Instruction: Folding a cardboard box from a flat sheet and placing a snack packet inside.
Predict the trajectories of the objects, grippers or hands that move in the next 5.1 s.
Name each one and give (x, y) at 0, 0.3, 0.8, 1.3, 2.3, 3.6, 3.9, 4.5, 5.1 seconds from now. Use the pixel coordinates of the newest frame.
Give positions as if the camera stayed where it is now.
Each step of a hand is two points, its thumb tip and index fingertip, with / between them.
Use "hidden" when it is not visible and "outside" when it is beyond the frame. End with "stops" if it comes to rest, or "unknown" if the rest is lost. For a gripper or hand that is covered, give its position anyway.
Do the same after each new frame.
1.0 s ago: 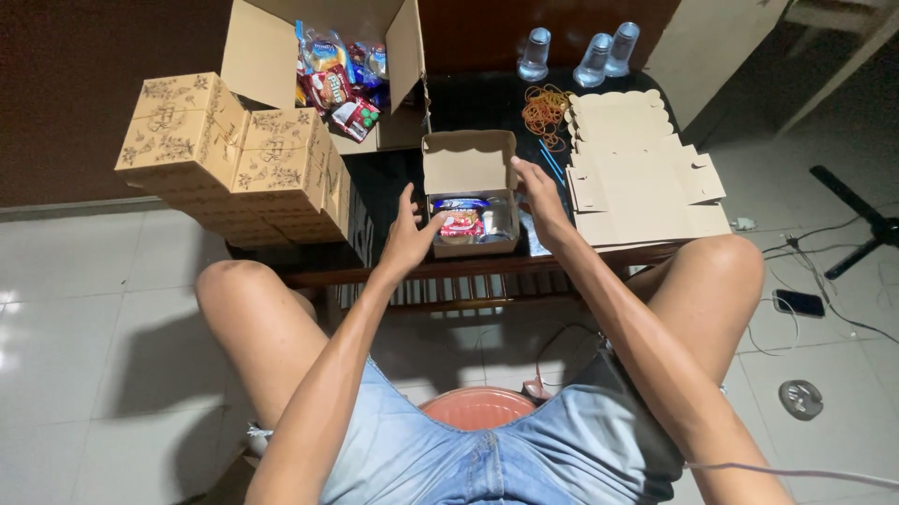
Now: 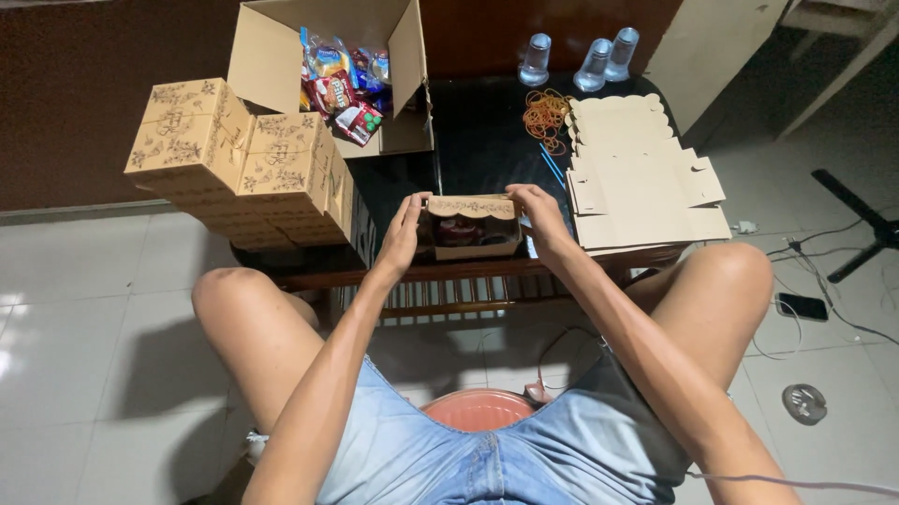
left hand: (420, 195)/(437, 195) (444, 220)/(430, 206) (442, 227)/(420, 214) (448, 232)/(425, 219) (464, 244)/(430, 202) (466, 253)/(461, 214) (463, 254)/(455, 213) stops
right hand: (506, 195)/(506, 188) (499, 214)/(523, 196) (502, 221)/(516, 226) (506, 224)/(514, 231) (489, 226)/(510, 197) (469, 234)/(471, 203) (469, 234)/(471, 204) (507, 177)/(515, 159) (548, 158)/(562, 148)

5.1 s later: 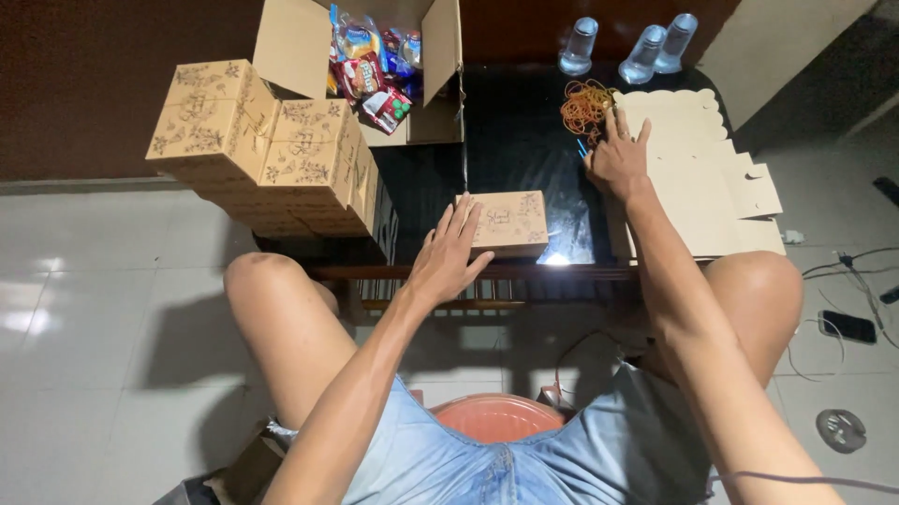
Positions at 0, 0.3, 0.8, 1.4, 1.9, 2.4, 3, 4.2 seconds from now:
small brown printed cardboard snack box: (503, 223) (501, 223) (501, 227) (507, 240) stops
thin rubber band: hidden hidden (557, 165) (551, 206) (495, 220) (485, 228) (509, 219) (511, 230)
left hand: (491, 255)/(480, 207) (489, 255)/(478, 208) (493, 245)/(476, 219) (484, 246)/(464, 215) (498, 237)/(497, 213) (473, 223)/(477, 230) (486, 238)/(458, 247) (504, 243)/(507, 232)
right hand: (587, 154)/(602, 143) (586, 142)/(598, 126) (550, 157)/(548, 151) (556, 194)/(562, 180) (498, 228)/(489, 207) (493, 223)/(490, 225) (533, 192)/(555, 222) (516, 238)/(499, 212)

